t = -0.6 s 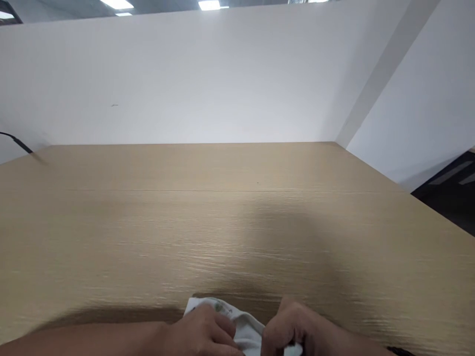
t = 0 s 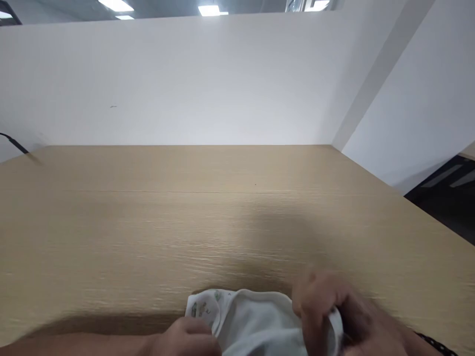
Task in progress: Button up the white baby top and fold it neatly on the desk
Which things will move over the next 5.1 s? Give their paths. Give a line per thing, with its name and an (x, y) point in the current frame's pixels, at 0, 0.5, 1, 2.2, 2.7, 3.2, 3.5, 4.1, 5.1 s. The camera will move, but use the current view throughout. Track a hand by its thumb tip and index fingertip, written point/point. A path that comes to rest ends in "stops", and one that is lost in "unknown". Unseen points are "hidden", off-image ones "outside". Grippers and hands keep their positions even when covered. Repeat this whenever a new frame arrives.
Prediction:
white patterned baby top: (260, 326) (274, 339) (265, 335) hidden (257, 270) (256, 276) (255, 274) stops
right hand: outside (289, 308)/(284, 299) (281, 277)/(286, 282) unknown

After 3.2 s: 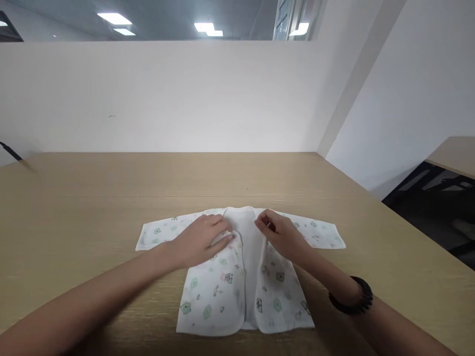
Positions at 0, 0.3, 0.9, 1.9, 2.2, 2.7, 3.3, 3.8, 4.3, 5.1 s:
white patterned baby top: (245, 267) (245, 267) (245, 267) (243, 266) (243, 263) (242, 263) (241, 252) (243, 265) stops
left hand: (232, 241)/(233, 240) (236, 231)/(228, 235) (242, 230)/(239, 225) (243, 224)/(241, 222) (243, 225)/(241, 222) (242, 226)/(241, 223) (241, 226)/(240, 221) (240, 226)/(236, 220) (237, 226)/(240, 224) (239, 226)/(240, 229)
right hand: (258, 223)/(263, 231) (244, 228)/(244, 230) (245, 227)/(241, 228) (243, 230)/(244, 226) (244, 287)/(229, 266) unknown

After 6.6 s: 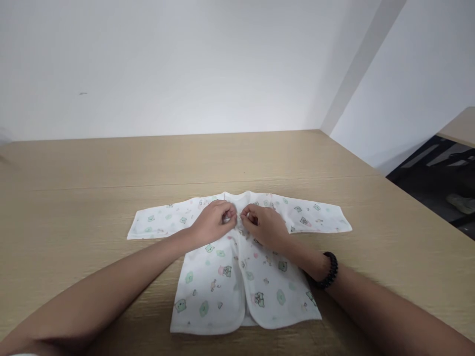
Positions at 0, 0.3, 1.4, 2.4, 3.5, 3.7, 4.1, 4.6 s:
left hand: (233, 217)/(232, 222) (231, 220)/(229, 222) (237, 234)/(237, 235) (238, 234)/(233, 241) (235, 264)/(234, 267) (235, 268)/(235, 271) stops
right hand: (246, 219)/(246, 222) (246, 216)/(247, 221) (248, 233)/(248, 234) (245, 237)/(245, 240) (249, 273)/(250, 274) (252, 268)/(252, 270) (250, 269)/(248, 272) (244, 273)/(248, 273)

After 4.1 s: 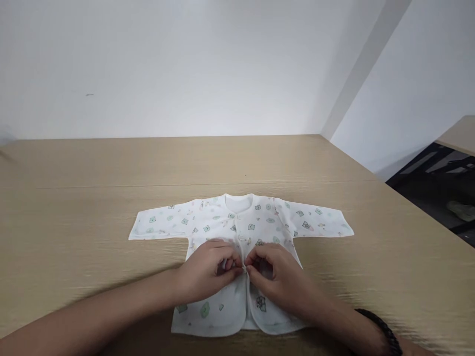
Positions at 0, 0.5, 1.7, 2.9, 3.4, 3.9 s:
white patterned baby top: (243, 257) (242, 255) (241, 257) (232, 178) (230, 216) (230, 215)
left hand: (237, 268)/(234, 272) (237, 268)/(234, 274) (220, 233)/(222, 234) (114, 158)/(120, 166) (146, 214)/(148, 215) (148, 221)/(138, 218)
right hand: (251, 270)/(249, 273) (245, 274)/(249, 275) (281, 216)/(278, 208) (353, 187)/(330, 187) (323, 220)/(315, 222) (316, 219)/(312, 216)

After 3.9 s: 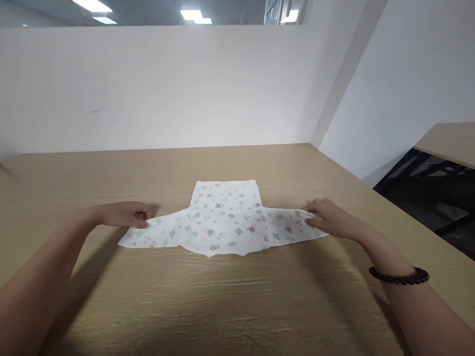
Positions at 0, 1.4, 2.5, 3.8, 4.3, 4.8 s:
white patterned baby top: (226, 219) (228, 223) (231, 214) (234, 227) (237, 225) (234, 215)
left hand: (150, 226)/(140, 224) (196, 215)/(201, 184) (213, 230)/(209, 237) (194, 236)/(210, 228) (197, 226)/(203, 226) (201, 214)/(194, 197)
right hand: (305, 220)/(302, 218) (262, 228)/(257, 215) (268, 246)/(254, 231) (272, 233)/(259, 225) (274, 232)/(262, 229) (270, 216)/(268, 203)

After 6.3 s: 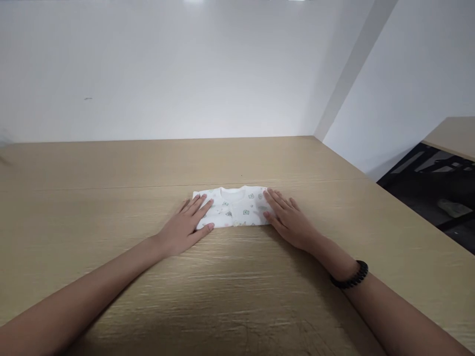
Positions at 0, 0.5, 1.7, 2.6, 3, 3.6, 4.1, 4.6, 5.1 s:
white patterned baby top: (233, 207) (233, 219) stops
left hand: (212, 226)/(213, 203) (221, 239)/(218, 217) (207, 217)/(203, 195) (194, 206)/(193, 205) (194, 204)/(193, 205) (186, 194)/(191, 196) (194, 201)/(193, 205) (194, 203)/(191, 207) (195, 204)/(192, 208)
right hand: (265, 214)/(262, 194) (266, 224)/(259, 208) (272, 205)/(267, 204) (274, 229)/(276, 222) (276, 228)/(278, 217) (266, 224)/(263, 203) (276, 201)/(272, 196) (271, 204)/(269, 199) (268, 207)/(264, 200)

